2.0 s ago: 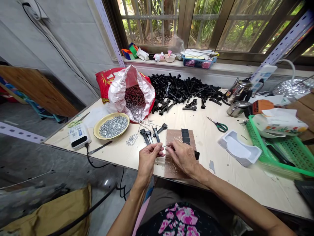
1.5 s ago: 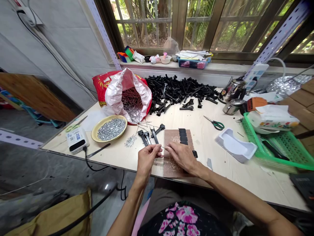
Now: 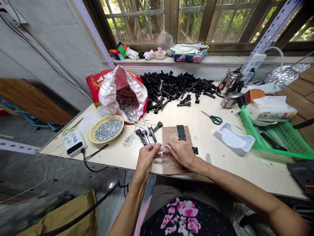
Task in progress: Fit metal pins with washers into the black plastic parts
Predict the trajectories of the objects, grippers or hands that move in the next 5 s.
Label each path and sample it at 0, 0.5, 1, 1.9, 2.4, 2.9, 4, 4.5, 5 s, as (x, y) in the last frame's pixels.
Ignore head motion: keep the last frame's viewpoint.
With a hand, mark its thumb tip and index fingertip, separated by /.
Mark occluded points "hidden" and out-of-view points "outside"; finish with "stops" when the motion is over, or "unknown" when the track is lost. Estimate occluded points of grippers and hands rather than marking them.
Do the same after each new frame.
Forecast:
black plastic part with metal pin: (183, 148) (186, 143) (184, 146) (184, 148) (183, 150) (188, 147) (200, 126) (209, 153) hidden
left hand: (162, 144)/(161, 146) (158, 143)/(157, 145) (160, 144)/(159, 147) (163, 147)/(161, 149) (163, 147)/(161, 150) (167, 147)/(165, 150) (171, 144)/(170, 139) (170, 146)/(169, 139) (142, 148)/(141, 144)
right hand: (167, 146)/(168, 147) (169, 143)/(167, 142) (167, 146)/(166, 145) (167, 148)/(169, 148) (168, 148)/(168, 151) (172, 148)/(173, 149) (189, 135)/(186, 139) (198, 157)/(196, 162) (259, 206)/(252, 202)

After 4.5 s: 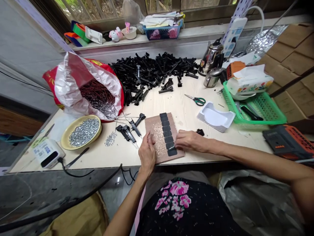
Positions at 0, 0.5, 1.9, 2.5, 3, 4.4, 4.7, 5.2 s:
black plastic part with metal pin: (135, 128) (135, 128) (152, 138) (164, 137) (169, 137) (182, 131) (180, 116) (200, 140)
left hand: (151, 138)/(151, 131) (119, 147)/(120, 142) (117, 146)/(122, 144) (132, 142)/(135, 141) (140, 140)/(142, 142) (154, 140)/(150, 133) stops
right hand: (179, 144)/(179, 149) (234, 178)/(230, 175) (129, 144)/(124, 142) (142, 142)/(141, 141) (148, 140)/(152, 141) (171, 136)/(172, 139) (170, 120)/(169, 124) (185, 148)/(186, 150)

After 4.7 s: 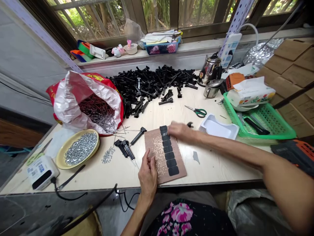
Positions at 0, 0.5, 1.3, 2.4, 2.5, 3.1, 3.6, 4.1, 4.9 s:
black plastic part with metal pin: (181, 130) (203, 160) hidden hidden hidden hidden hidden hidden hidden
black plastic part with metal pin: (129, 149) (129, 149) (129, 149) (133, 144) (131, 144) (138, 146) (142, 147) (149, 148) (155, 150)
left hand: (153, 158)/(149, 149) (153, 159)/(149, 149) (110, 171)/(113, 165) (110, 161)/(112, 160) (108, 160)/(109, 160) (98, 162)/(102, 160) (103, 161)/(105, 159) (116, 158)/(119, 155) (122, 157)/(124, 155)
right hand: (171, 137)/(170, 139) (188, 169)/(189, 170) (137, 167)/(133, 169) (133, 156)/(135, 160) (130, 160)/(133, 161) (115, 157)/(109, 158) (118, 157)/(115, 157) (125, 157)/(128, 155) (131, 156)/(133, 155)

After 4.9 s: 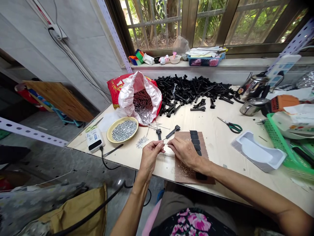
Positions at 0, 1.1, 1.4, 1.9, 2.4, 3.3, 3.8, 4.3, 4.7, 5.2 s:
black plastic part with metal pin: (186, 147) (218, 134) (218, 138) (217, 150) (218, 145) hidden hidden hidden hidden hidden
black plastic part with metal pin: (173, 132) (173, 132) (173, 132) (173, 132) (173, 132) (173, 132) (169, 133) (182, 129) (186, 142) (198, 146)
left hand: (163, 143)/(163, 143) (189, 156)/(185, 145) (185, 154)/(181, 144) (184, 153)/(180, 143) (185, 153)/(182, 143) (175, 156)/(178, 152) (137, 153)/(138, 150) (143, 147)/(145, 149) (157, 145)/(158, 144) (168, 146)/(168, 145)
right hand: (169, 145)/(170, 146) (203, 137)/(201, 137) (203, 145)/(200, 146) (203, 151)/(200, 153) (203, 145)/(200, 147) (228, 171)/(219, 166) (164, 139)/(165, 139) (173, 132)/(172, 133) (169, 144)/(167, 143) (180, 146)/(178, 147)

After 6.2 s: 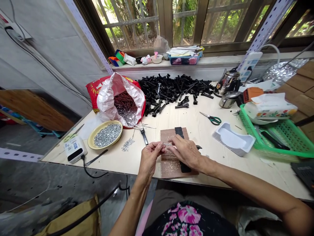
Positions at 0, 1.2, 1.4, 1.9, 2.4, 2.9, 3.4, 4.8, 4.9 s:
black plastic part with metal pin: (186, 146) (197, 127) (200, 151) (197, 128) (196, 146) (237, 162) hidden hidden hidden
black plastic part with metal pin: (145, 137) (145, 137) (145, 137) (145, 137) (145, 137) (145, 137) (145, 137) (160, 144) (161, 146)
left hand: (164, 144)/(163, 144) (172, 152)/(169, 142) (170, 150)/(167, 142) (170, 150)/(167, 142) (170, 150)/(168, 143) (172, 150)/(169, 142) (166, 154)/(167, 147) (128, 148)/(130, 150) (130, 148)/(132, 150)
right hand: (170, 146)/(171, 144) (186, 129)/(186, 130) (189, 154)/(187, 154) (188, 135)/(188, 136) (187, 146)/(186, 147) (225, 167)/(221, 168) (223, 180)/(215, 173) (145, 147)/(138, 145) (143, 148)/(139, 146)

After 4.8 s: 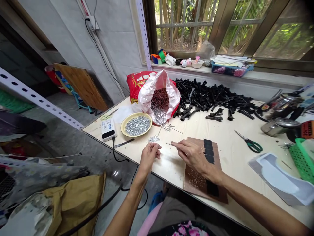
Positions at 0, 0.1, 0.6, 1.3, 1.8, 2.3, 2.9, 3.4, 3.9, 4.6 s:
black plastic part with metal pin: (191, 151) (191, 153) (192, 153) (198, 158) (202, 161) (201, 161) (208, 159) (231, 147) (228, 172) (230, 160)
left hand: (159, 144)/(159, 147) (163, 145)/(162, 147) (168, 147)/(167, 144) (172, 149)/(172, 147) (179, 151)/(178, 150) (181, 151)/(179, 150) (187, 151)/(185, 150) (201, 162)/(199, 151) (199, 160)/(197, 150) (199, 159)/(196, 149)
right hand: (178, 149)/(171, 144) (177, 150)/(171, 146) (176, 151)/(172, 149) (182, 153)/(181, 154) (186, 156)/(186, 156) (186, 159)/(186, 151) (199, 156)/(196, 156) (221, 149)/(217, 149) (221, 162)/(216, 162) (221, 159)/(219, 160)

